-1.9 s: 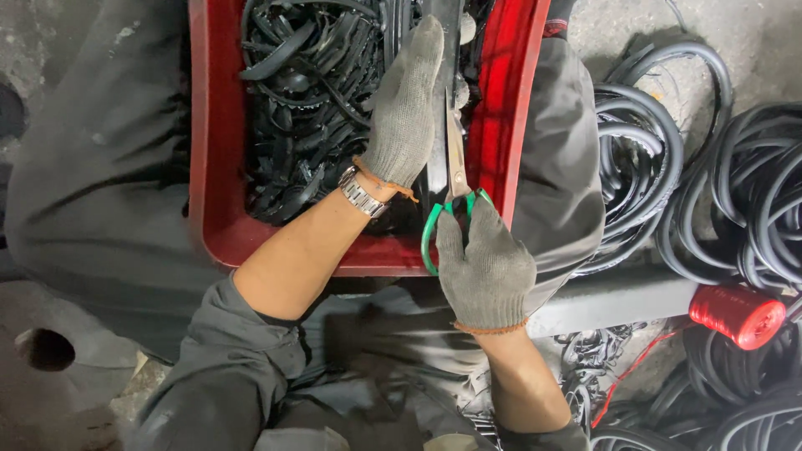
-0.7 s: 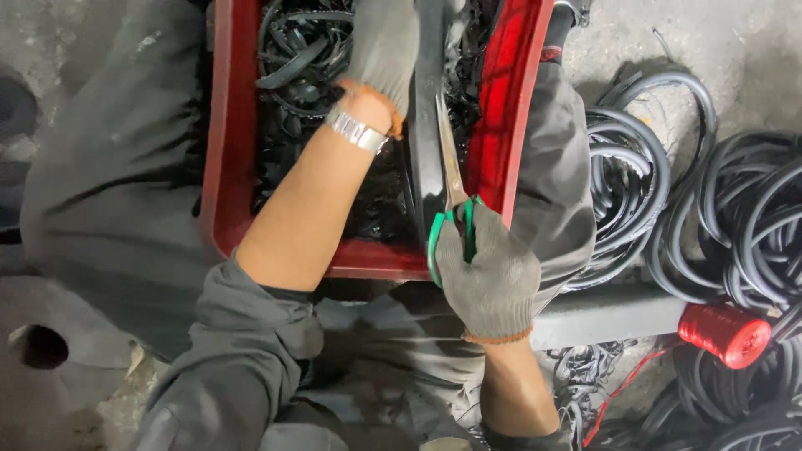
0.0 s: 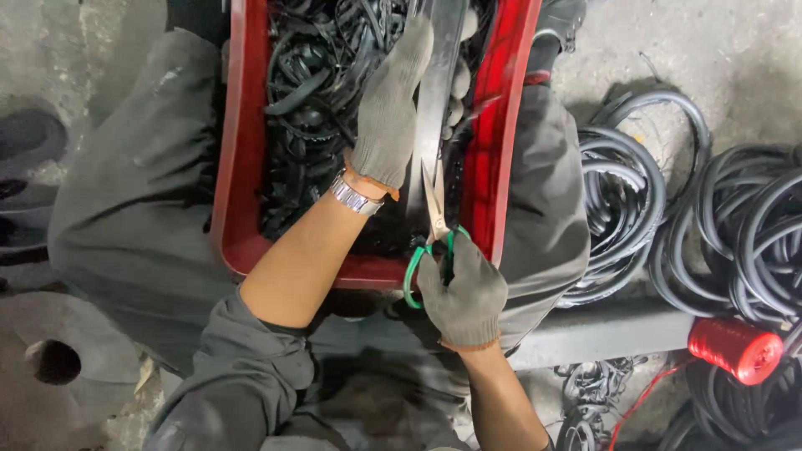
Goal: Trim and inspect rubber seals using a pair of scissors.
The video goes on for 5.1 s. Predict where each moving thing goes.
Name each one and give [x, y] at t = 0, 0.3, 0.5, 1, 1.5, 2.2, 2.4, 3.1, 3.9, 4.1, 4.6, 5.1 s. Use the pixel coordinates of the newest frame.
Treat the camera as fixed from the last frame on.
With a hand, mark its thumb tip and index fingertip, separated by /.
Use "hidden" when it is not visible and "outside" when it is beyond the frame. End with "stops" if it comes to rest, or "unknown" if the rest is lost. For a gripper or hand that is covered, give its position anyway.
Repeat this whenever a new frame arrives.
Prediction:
green-handled scissors: [437, 222] [428, 218] [430, 211] [432, 197] [438, 176] [447, 202] [446, 227] [432, 218] [425, 194] [427, 189] [440, 168] [428, 200]
black rubber seal ring: [435, 94] [420, 100] [419, 103] [417, 103] [423, 94] [422, 101] [435, 91] [423, 94] [409, 100] [412, 99] [426, 96] [407, 96]
left hand: [418, 27]/[464, 40] [398, 57]/[446, 59] [402, 65]/[442, 62] [399, 70]/[433, 56] [405, 76]/[444, 75] [402, 11]/[442, 38] outside/[460, 17] [408, 19]/[448, 46] [392, 50]/[428, 69] [393, 52]/[435, 70] [410, 68]/[446, 60] [385, 42]/[413, 35]
right hand: [428, 250]/[447, 234] [415, 248]/[440, 232] [417, 238]/[441, 217] [421, 226]/[442, 208] [426, 206]/[443, 196] [438, 228]/[451, 227] [445, 253]/[460, 232] [425, 247]/[446, 224] [412, 221]/[435, 210] [413, 218]/[435, 206] [427, 197]/[446, 189] [427, 222]/[442, 202]

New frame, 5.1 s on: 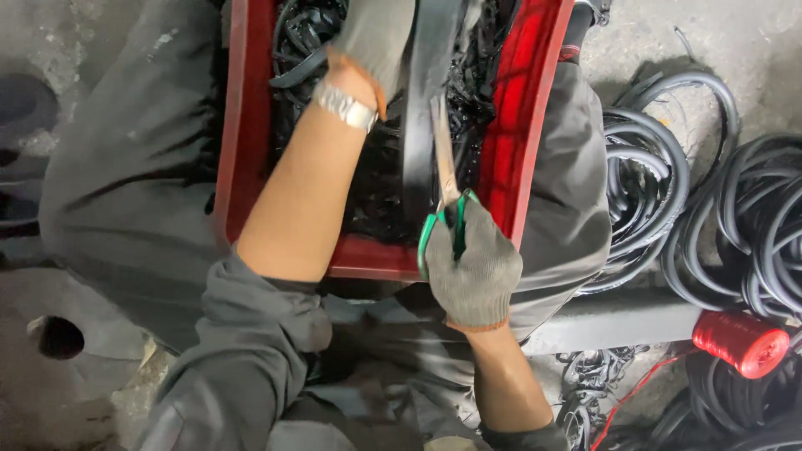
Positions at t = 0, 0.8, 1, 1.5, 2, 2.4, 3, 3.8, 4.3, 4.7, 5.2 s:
green-handled scissors: [449, 189] [446, 201] [443, 196] [451, 179] [458, 165] [475, 152] [470, 211] [451, 206] [454, 189] [457, 180] [466, 164]
black rubber seal ring: [429, 75] [451, 66] [443, 70] [443, 73] [446, 70] [465, 70] [457, 86] [453, 82] [449, 85] [448, 78] [457, 79]
left hand: [408, 14]/[437, 7] outside outside/[461, 6] [426, 20]/[434, 17] [432, 26]/[443, 17] [452, 39]/[463, 19] outside outside/[477, 26] [439, 14]/[462, 37] [436, 18]/[458, 38] [451, 26]/[479, 40]
right hand: [446, 213]/[463, 192] [427, 232]/[456, 213] [425, 224]/[456, 211] [432, 208]/[458, 203] [443, 197]/[461, 194] [461, 183]/[476, 185] [454, 237]/[475, 224] [435, 232]/[461, 218] [440, 217]/[459, 204] [444, 209]/[462, 207] [452, 197]/[468, 198]

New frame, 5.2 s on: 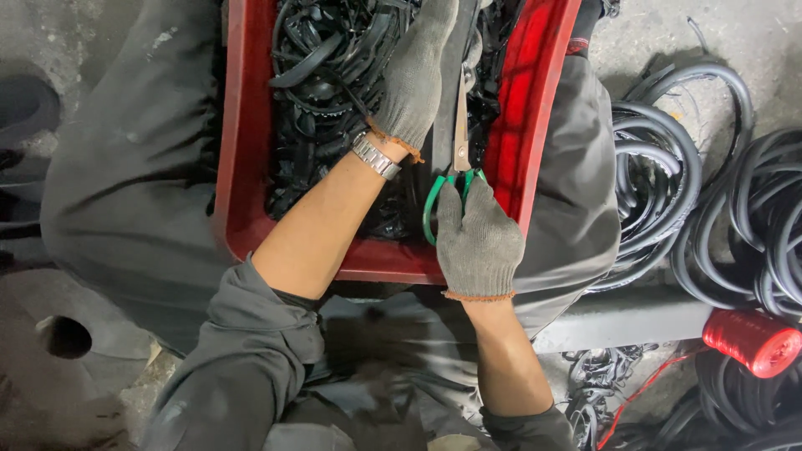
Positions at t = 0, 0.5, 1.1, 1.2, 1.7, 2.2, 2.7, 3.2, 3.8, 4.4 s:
green-handled scissors: [461, 152] [457, 196] [463, 225] [452, 220] [441, 187] [441, 172] [436, 190] [439, 178] [444, 164] [438, 187]
black rubber seal ring: [452, 63] [438, 79] [484, 63] [456, 64] [429, 71] [422, 72] [415, 80] [421, 72] stops
left hand: [446, 5]/[476, 20] outside outside/[444, 15] [427, 7]/[438, 21] [408, 13]/[411, 21] [400, 16]/[400, 24] [397, 21]/[398, 27] [321, 127]/[326, 124] [401, 10]/[405, 10] [403, 11]/[419, 14]
right hand: [448, 187]/[463, 187] [452, 223]/[465, 216] [454, 252]/[474, 229] [443, 246]/[461, 226] [426, 215]/[456, 198] [426, 203]/[452, 194] [419, 224]/[450, 208] [425, 210]/[449, 201] [429, 196]/[451, 187] [425, 213]/[444, 198]

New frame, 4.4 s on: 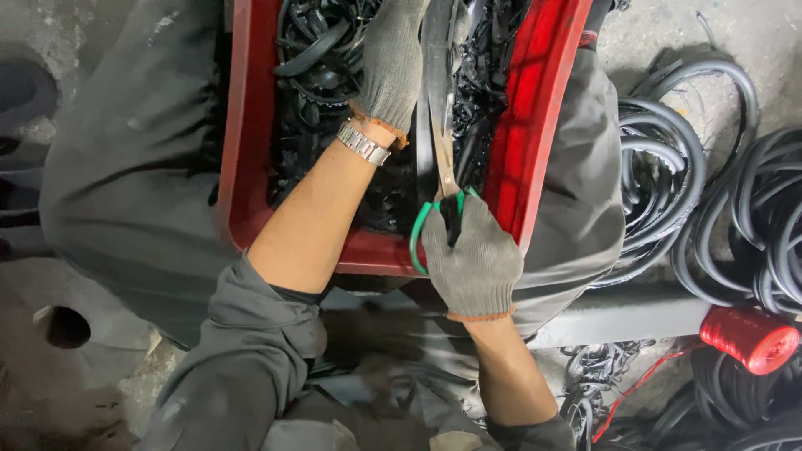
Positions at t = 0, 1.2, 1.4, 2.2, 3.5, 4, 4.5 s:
green-handled scissors: [447, 180] [464, 123] [464, 117] [476, 157] [464, 168] [466, 158] [463, 178]
black rubber seal ring: [435, 63] [453, 52] [451, 51] [449, 70] [465, 60] stops
left hand: outside/[430, 2] [441, 8]/[471, 26] [438, 5]/[471, 31] outside [456, 10]/outside [450, 18]/outside [446, 13]/outside
right hand: [434, 206]/[454, 192] [445, 153]/[464, 165] [442, 148]/[463, 162] [466, 189]/[479, 193] [443, 202]/[469, 189] [448, 191]/[468, 197] [447, 207]/[469, 209]

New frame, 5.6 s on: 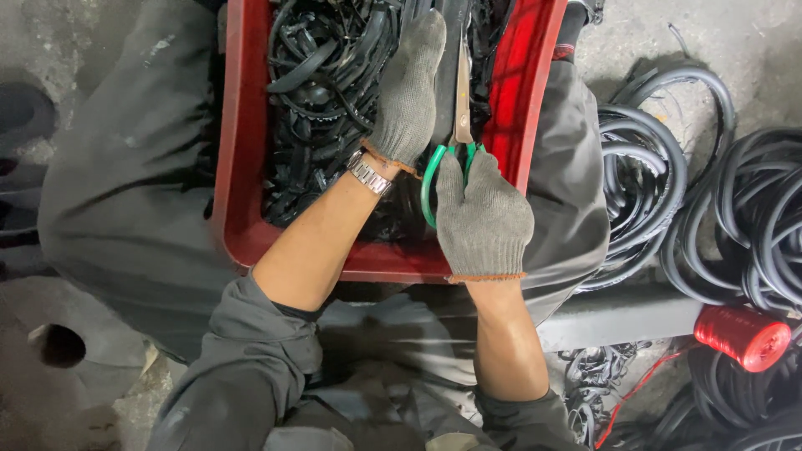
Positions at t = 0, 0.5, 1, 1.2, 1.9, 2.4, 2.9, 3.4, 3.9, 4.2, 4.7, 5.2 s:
green-handled scissors: [462, 125] [482, 115] [466, 193] [463, 180] [473, 154] [459, 174] [455, 185] [462, 185] [482, 157] [467, 154] [464, 150] [464, 141]
black rubber seal ring: [449, 69] [455, 75] [453, 66] [453, 64] [437, 83] [441, 77] [426, 92] [438, 85] [428, 101] [446, 125] [556, 64] [481, 59]
left hand: [435, 34]/[437, 16] [424, 21]/outside outside/[473, 6] [446, 15]/[468, 8] [421, 17]/[455, 3] [426, 38]/[454, 23] [406, 22]/[440, 13] [420, 36]/[452, 22] [413, 10]/[457, 11] [528, 49]/[488, 38] outside [266, 4]/outside
right hand: [448, 157]/[467, 174] [471, 143]/[487, 166] [451, 223]/[468, 227] [445, 208]/[465, 215] [471, 181]/[473, 187] [446, 211]/[473, 220] [457, 211]/[460, 212] [460, 244]/[460, 216] [480, 185]/[474, 174] [465, 172]/[457, 165] [450, 170]/[461, 159] [453, 164]/[457, 161]

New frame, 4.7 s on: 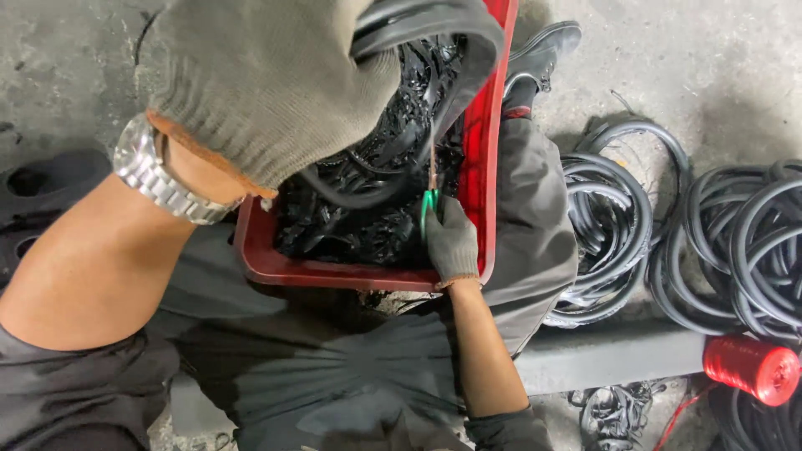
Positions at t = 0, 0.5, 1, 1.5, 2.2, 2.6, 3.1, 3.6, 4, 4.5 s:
green-handled scissors: [432, 179] [434, 175] [440, 177] [433, 171] [423, 161] stops
black rubber seal ring: [445, 81] [425, 102] [433, 67] [413, 68] [444, 73] [431, 111] [491, 109] [447, 116] [523, 126] [608, 54]
left hand: [371, 39]/[360, 3] [280, 76]/[284, 43] [401, 70]/[370, 41] [395, 85]/[360, 43] [390, 110]/[384, 71] [422, 153]/[418, 142] [463, 131]/[459, 94] [400, 164]/[397, 150] [429, 160]/[392, 106] [377, 177]/[373, 177]
right hand: [428, 202]/[439, 196] [431, 200]/[437, 201] [427, 203]/[438, 207] [389, 145]/[397, 137] [422, 50]/[417, 35] [452, 158]/[456, 147] [474, 131]/[484, 82] [572, 27]/[589, 27] [640, 22]/[655, 7] [639, 86]/[662, 64]

